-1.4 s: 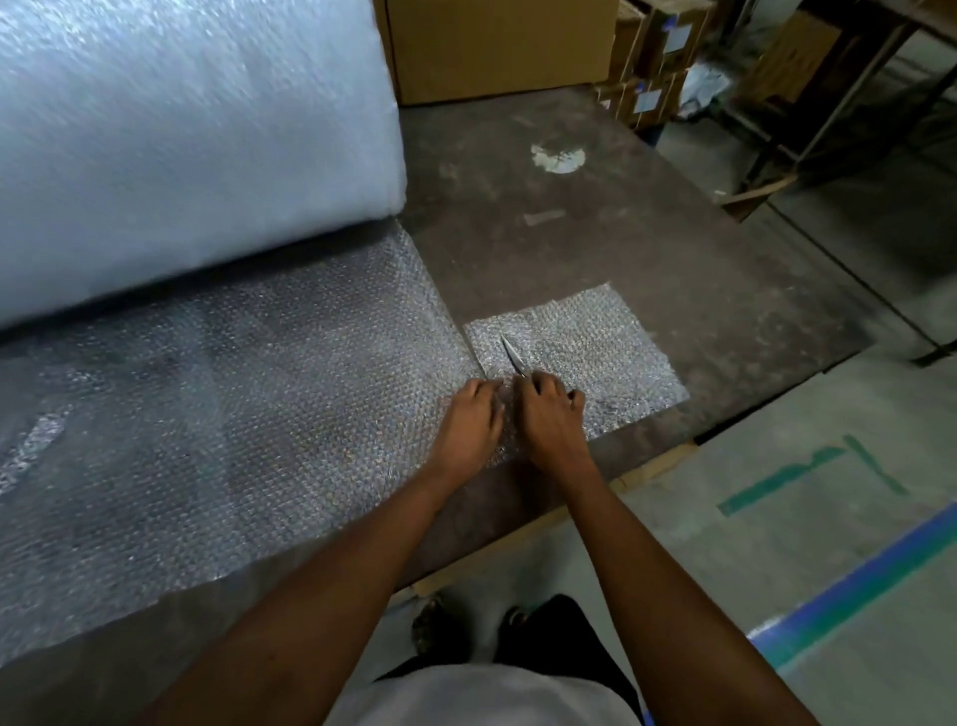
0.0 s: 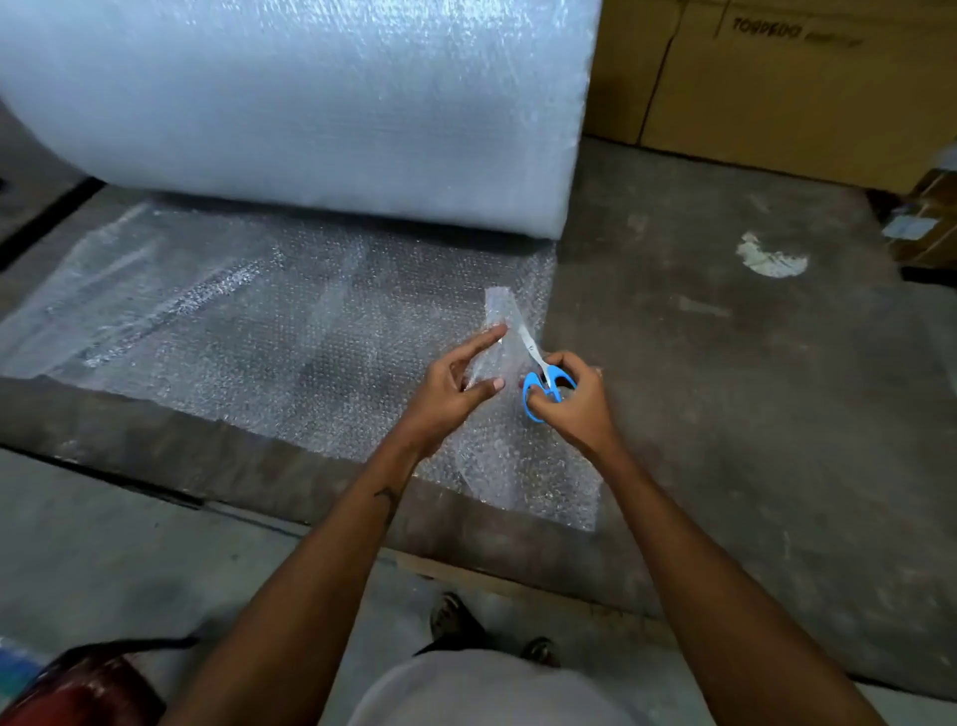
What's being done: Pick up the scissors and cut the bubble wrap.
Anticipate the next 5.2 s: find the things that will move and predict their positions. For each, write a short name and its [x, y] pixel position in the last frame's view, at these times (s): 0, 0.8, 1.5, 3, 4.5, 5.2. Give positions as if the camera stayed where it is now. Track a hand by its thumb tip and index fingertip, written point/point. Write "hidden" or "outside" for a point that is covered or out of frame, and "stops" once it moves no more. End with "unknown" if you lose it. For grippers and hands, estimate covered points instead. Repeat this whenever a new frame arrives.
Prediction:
blue-handled scissors: [544, 374] [435, 347] [460, 363] [556, 329] [612, 328] [604, 335]
small bubble wrap piece: [505, 367] [441, 388] [429, 411] stops
left hand: [503, 380]/[502, 331] [395, 374]/[383, 338] [376, 398]/[363, 372] [525, 360]/[511, 368] [534, 359]/[515, 353] [530, 359]/[520, 361]
right hand: [532, 385]/[542, 374] [444, 380]/[459, 370] [469, 387]/[477, 380] [533, 351]/[527, 358] [588, 344]/[589, 363] [575, 353]/[575, 369]

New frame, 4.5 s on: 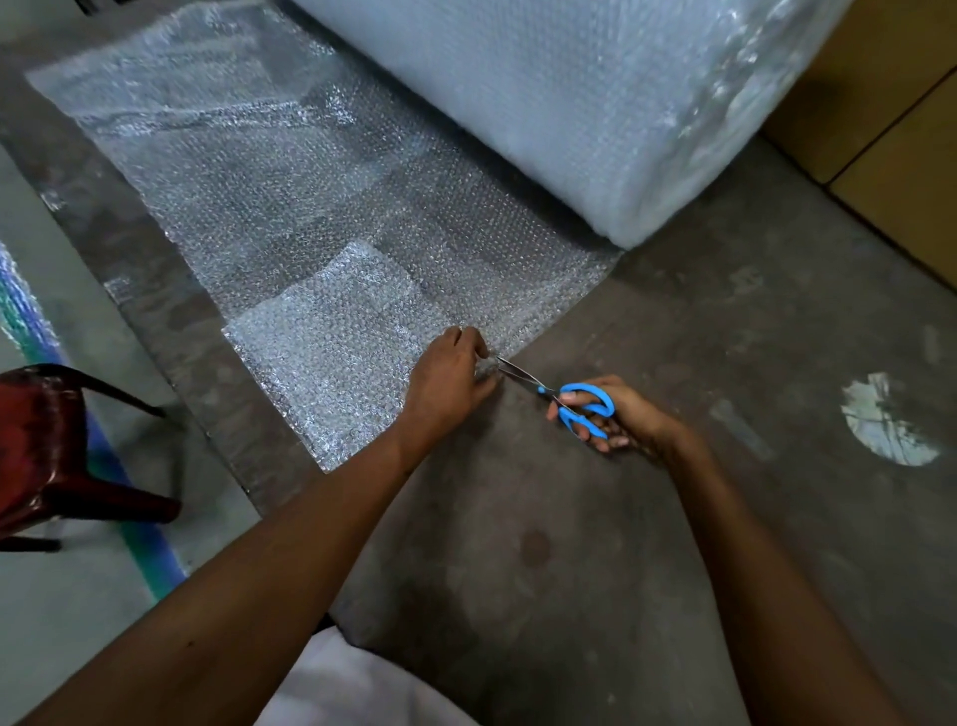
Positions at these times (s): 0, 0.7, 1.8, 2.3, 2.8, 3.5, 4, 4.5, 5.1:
blue-handled scissors: [552, 394] [541, 393] [518, 377] [511, 376] [497, 367] [472, 335] [451, 312] [446, 309] [425, 289]
large bubble wrap sheet: [314, 202] [314, 202] [314, 202] [312, 205] [313, 201] [309, 202] [307, 195] [299, 193] [291, 185]
left hand: [498, 368]/[482, 349] [494, 365]/[483, 360] [482, 366]/[477, 363] [477, 366]/[470, 369] [481, 361]/[472, 361] [472, 365]/[464, 360] [472, 364]/[461, 360] [463, 363]/[453, 359] [461, 373]/[453, 367]
right hand: [558, 390]/[551, 411] [541, 391]/[533, 407] [520, 370]/[510, 393] [514, 375]/[505, 390] [491, 368]/[496, 384] [459, 329]/[465, 350] [432, 308]/[445, 330] [432, 303]/[440, 320] [416, 282]/[425, 298]

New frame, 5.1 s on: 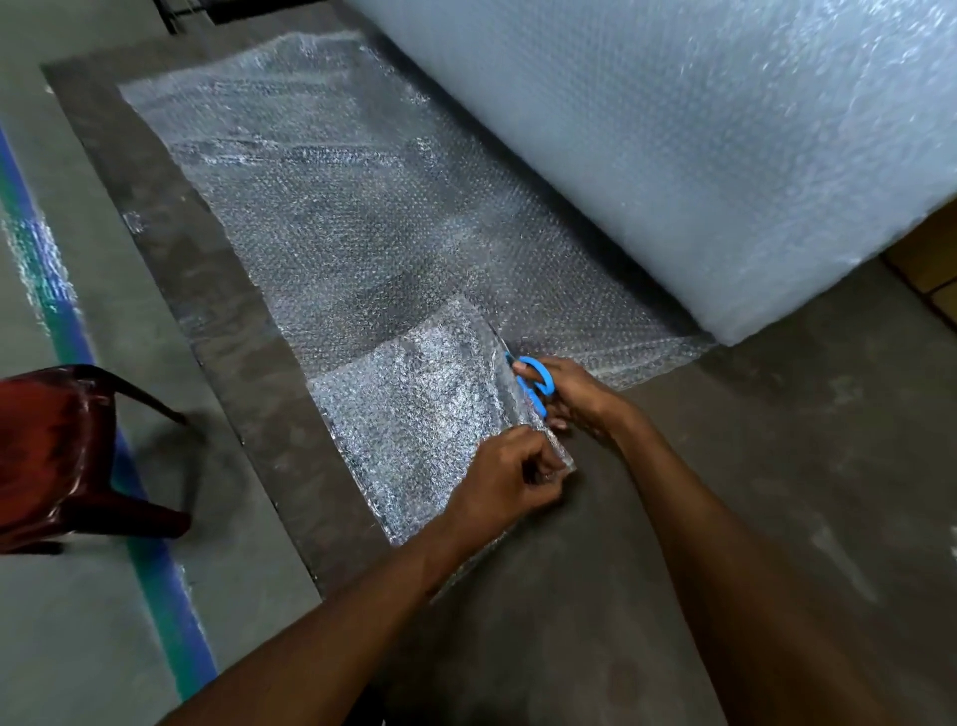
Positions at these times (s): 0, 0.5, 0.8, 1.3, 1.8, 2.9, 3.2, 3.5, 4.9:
blue-handled scissors: [520, 370] [501, 346] [487, 333] [481, 321] [498, 337] [503, 356] [513, 363] [523, 379] [489, 322]
small bubble wrap piece: [431, 418] [432, 421] [427, 418] [443, 436] [453, 441] [386, 343] [385, 330] [382, 314] [354, 294]
large bubble wrap sheet: [396, 247] [390, 241] [380, 231] [374, 234] [349, 218] [343, 178] stops
left hand: [555, 469]/[550, 464] [556, 482]/[549, 475] [553, 485]/[546, 475] [444, 312]/[422, 285] [442, 347]/[430, 325] [368, 242]/[370, 234] [360, 226]/[362, 220] [364, 227]/[362, 212] [439, 322]/[431, 265]
right hand: [513, 361]/[519, 378] [489, 335]/[487, 344] [474, 325]/[471, 326] [480, 321]/[482, 335] [485, 323]/[495, 348] [501, 382]/[502, 362] [502, 386]/[506, 366] [521, 399]/[520, 380] [485, 314]/[487, 330]

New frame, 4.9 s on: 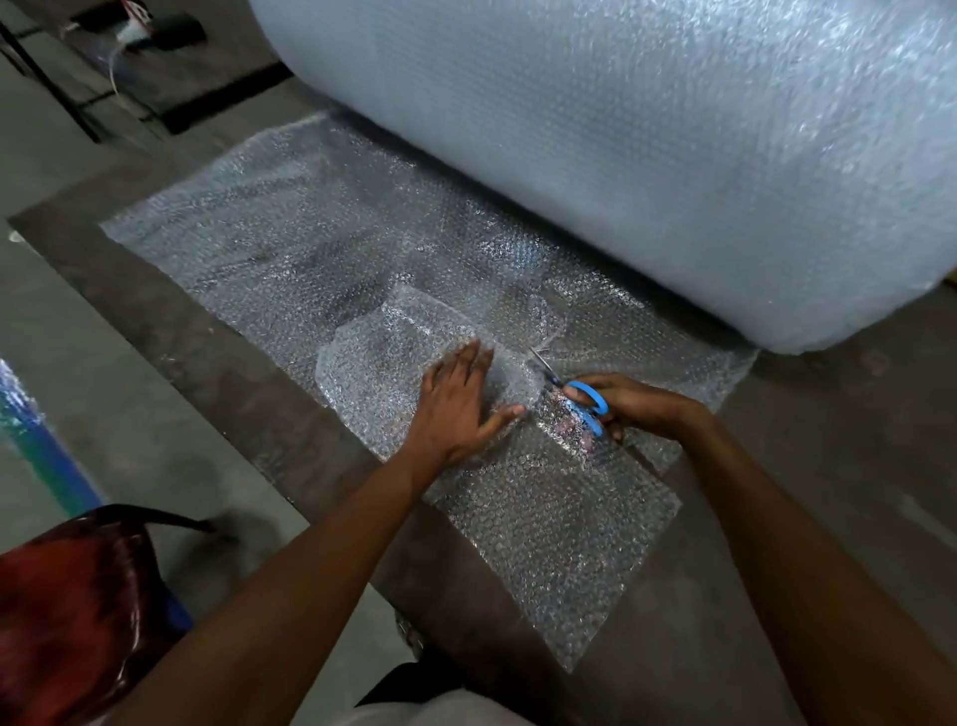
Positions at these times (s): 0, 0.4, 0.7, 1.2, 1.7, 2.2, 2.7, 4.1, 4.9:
blue-handled scissors: [565, 388] [573, 391] [590, 408] [563, 384] [556, 383] [553, 384] [545, 384] stops
large bubble wrap sheet: [434, 307] [434, 307] [447, 311] [462, 314] [464, 312] [464, 315] [459, 316] [461, 315] [451, 317]
left hand: [517, 399]/[486, 341] [550, 463]/[529, 416] [565, 466]/[547, 449] [565, 466]/[556, 449] [567, 464]/[561, 453] [565, 470]/[558, 458] [561, 468]/[552, 463] [488, 458]/[447, 400] [516, 406]/[501, 396]
right hand: [563, 383]/[562, 394] [568, 377]/[580, 399] [590, 394]/[579, 417] [563, 371]/[556, 394] [553, 370]/[545, 392] [548, 373]/[548, 391] [546, 374]/[545, 395] [544, 371]/[541, 385] [539, 371]/[525, 386]

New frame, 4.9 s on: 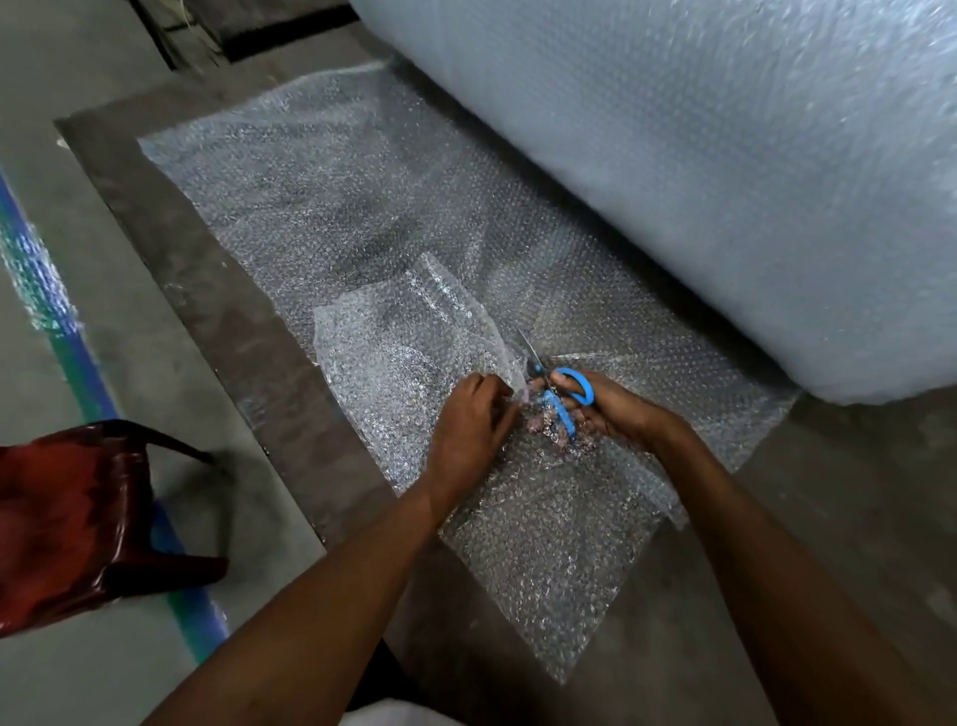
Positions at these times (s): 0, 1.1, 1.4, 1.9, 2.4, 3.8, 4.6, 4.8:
blue-handled scissors: [552, 383] [526, 353] [515, 342] [499, 323] [484, 306] [496, 304] [502, 337] [512, 337]
small bubble wrap piece: [413, 367] [413, 374] [416, 373] [416, 373] [416, 372] [394, 343] [384, 312] [385, 299]
large bubble wrap sheet: [464, 292] [464, 296] [468, 296] [469, 297] [468, 297] [454, 266] [454, 266] [450, 257]
left hand: [518, 400]/[505, 387] [514, 408]/[500, 396] [515, 407]/[499, 394] [517, 409]/[499, 393] [517, 408]/[498, 395] [377, 242]/[378, 253] [347, 223]/[346, 237] [336, 203]/[336, 217]
right hand: [549, 369]/[533, 382] [520, 352]/[520, 363] [509, 340]/[506, 349] [494, 323]/[489, 328] [477, 304]/[475, 311] [490, 325]/[493, 302] [504, 365]/[499, 333] [521, 357]/[513, 326]

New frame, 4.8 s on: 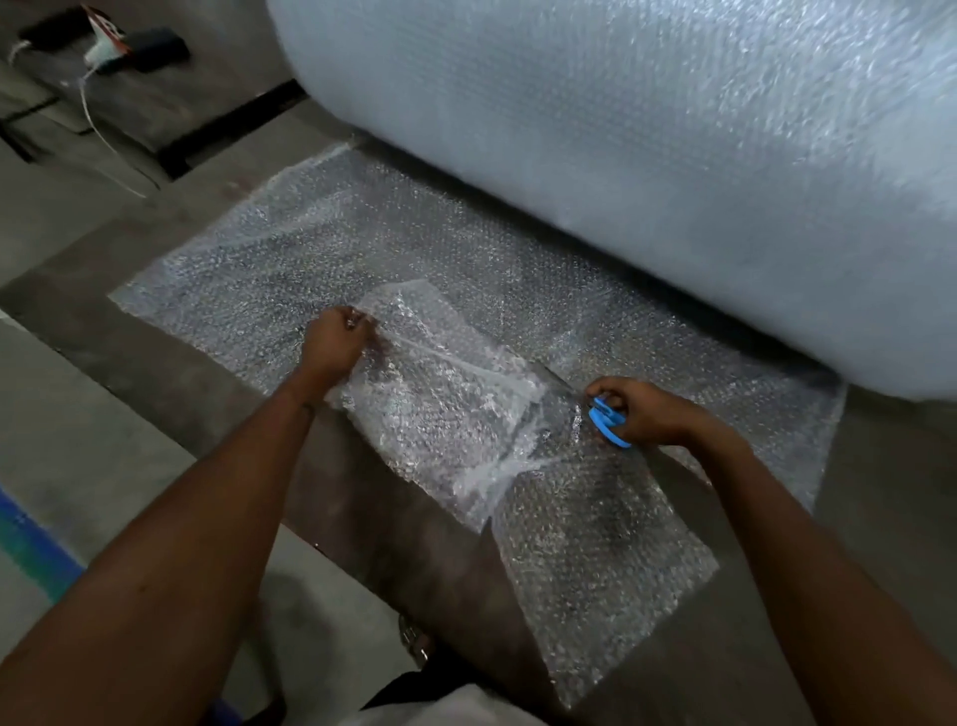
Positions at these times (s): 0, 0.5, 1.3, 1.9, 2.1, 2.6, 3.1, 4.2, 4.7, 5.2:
blue-handled scissors: [594, 409] [654, 435] [600, 401] [548, 432] [550, 401] [543, 364] [558, 371] [534, 362] [519, 360] [496, 341]
small bubble wrap piece: [443, 398] [425, 373] [410, 359] [401, 376] [404, 374] [376, 363] stops
large bubble wrap sheet: [486, 334] [482, 328] [501, 337] [501, 337] [501, 337] [501, 337] [501, 337] [511, 332] [506, 330] [501, 322]
left hand: [370, 315]/[369, 327] [360, 301]/[350, 302] [358, 323]/[310, 284] [337, 371]/[285, 305] [369, 334]/[322, 280] [498, 372]/[482, 356] [498, 360]/[484, 348] stops
right hand: [610, 427]/[591, 397] [675, 441]/[651, 435] [592, 426]/[583, 392] [560, 451]/[542, 421] [543, 423]/[541, 392] [549, 356]/[541, 374] [565, 364]/[554, 387] [535, 348]/[522, 375] [517, 357]/[505, 368] [492, 341]/[494, 360]

